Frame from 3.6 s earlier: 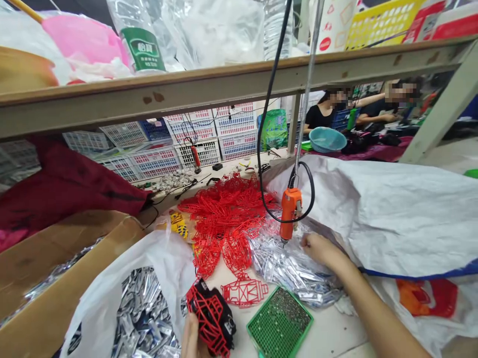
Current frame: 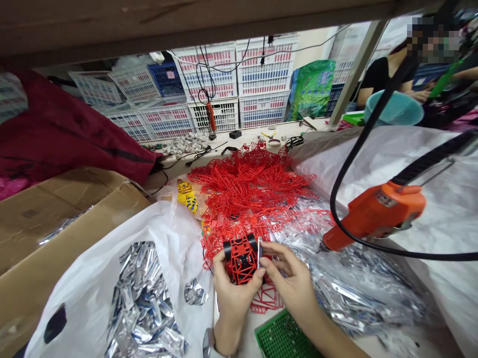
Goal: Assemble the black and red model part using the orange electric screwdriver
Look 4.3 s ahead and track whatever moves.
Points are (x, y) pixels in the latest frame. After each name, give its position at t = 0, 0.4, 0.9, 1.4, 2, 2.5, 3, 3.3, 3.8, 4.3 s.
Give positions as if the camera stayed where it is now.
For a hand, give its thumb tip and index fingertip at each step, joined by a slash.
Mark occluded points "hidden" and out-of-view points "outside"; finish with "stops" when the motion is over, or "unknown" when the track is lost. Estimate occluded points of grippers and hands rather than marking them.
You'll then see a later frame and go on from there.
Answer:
black and red model car body: (242, 259) (243, 259) (236, 258) (236, 249) (244, 255) (241, 262) (240, 262) (247, 255) (248, 259) (257, 265)
small silver trim piece: (259, 253) (259, 250) (255, 252) (251, 264) (248, 265) (245, 266) (245, 265) (256, 249) (252, 254) (258, 264)
left hand: (258, 265)/(231, 253) (250, 259)/(232, 244) (219, 245)/(224, 236) (221, 242)/(220, 237) (232, 244)/(227, 247) (229, 245)/(228, 246) (231, 246)/(228, 251) (247, 258)/(235, 242) (245, 252)/(236, 247) (257, 269)/(235, 248)
right hand: (263, 257)/(261, 247) (269, 254)/(262, 238) (268, 258)/(257, 242) (265, 268)/(255, 256) (266, 267)/(254, 256) (257, 269)/(247, 258) (257, 266)/(247, 258) (266, 255)/(255, 246) (269, 256)/(257, 244) (266, 263)/(263, 242)

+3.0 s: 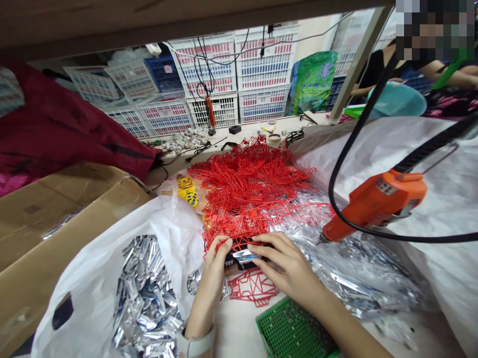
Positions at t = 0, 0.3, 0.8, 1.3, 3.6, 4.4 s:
black and red model car body: (240, 254) (247, 247) (248, 250) (257, 255) outside (229, 336)
small silver trim piece: (246, 256) (256, 241) (252, 245) (259, 254) outside (240, 339)
left hand: (232, 238)/(229, 244) (247, 250)/(236, 235) (245, 244)/(237, 240) (258, 259)/(235, 240) unknown
right hand: (257, 257)/(248, 250) (266, 247)/(255, 238) (269, 246)/(258, 235) (266, 253)/(263, 233) outside/(255, 354) outside

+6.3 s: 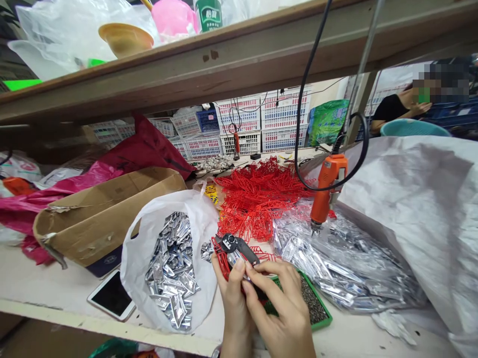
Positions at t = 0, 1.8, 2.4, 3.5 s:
black and red model car body: (236, 258) hidden (236, 307) (238, 306)
small silver trim piece: (238, 263) hidden (236, 306) (237, 304)
orange electric screwdriver: (327, 188) (322, 244) (320, 259) (338, 252)
right hand: (254, 278)/(245, 273) (287, 257)/(287, 257) (289, 271)/(287, 271) (302, 257)/(299, 256)

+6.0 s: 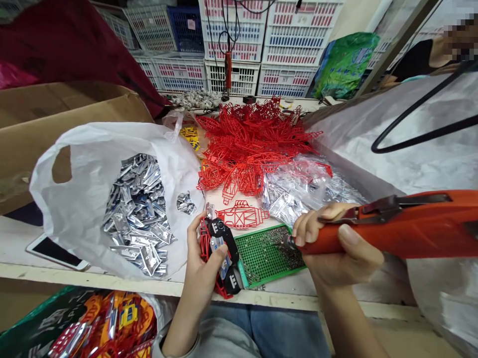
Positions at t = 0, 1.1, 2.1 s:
black and red model car body: (220, 256) (221, 254) (217, 225)
orange electric screwdriver: (396, 228) (407, 238) (445, 227)
left hand: (223, 239)/(204, 214) (221, 237)/(204, 217) (261, 242)/(263, 244)
right hand: (340, 222)/(325, 222) (385, 230)/(357, 219) (412, 214)/(379, 209)

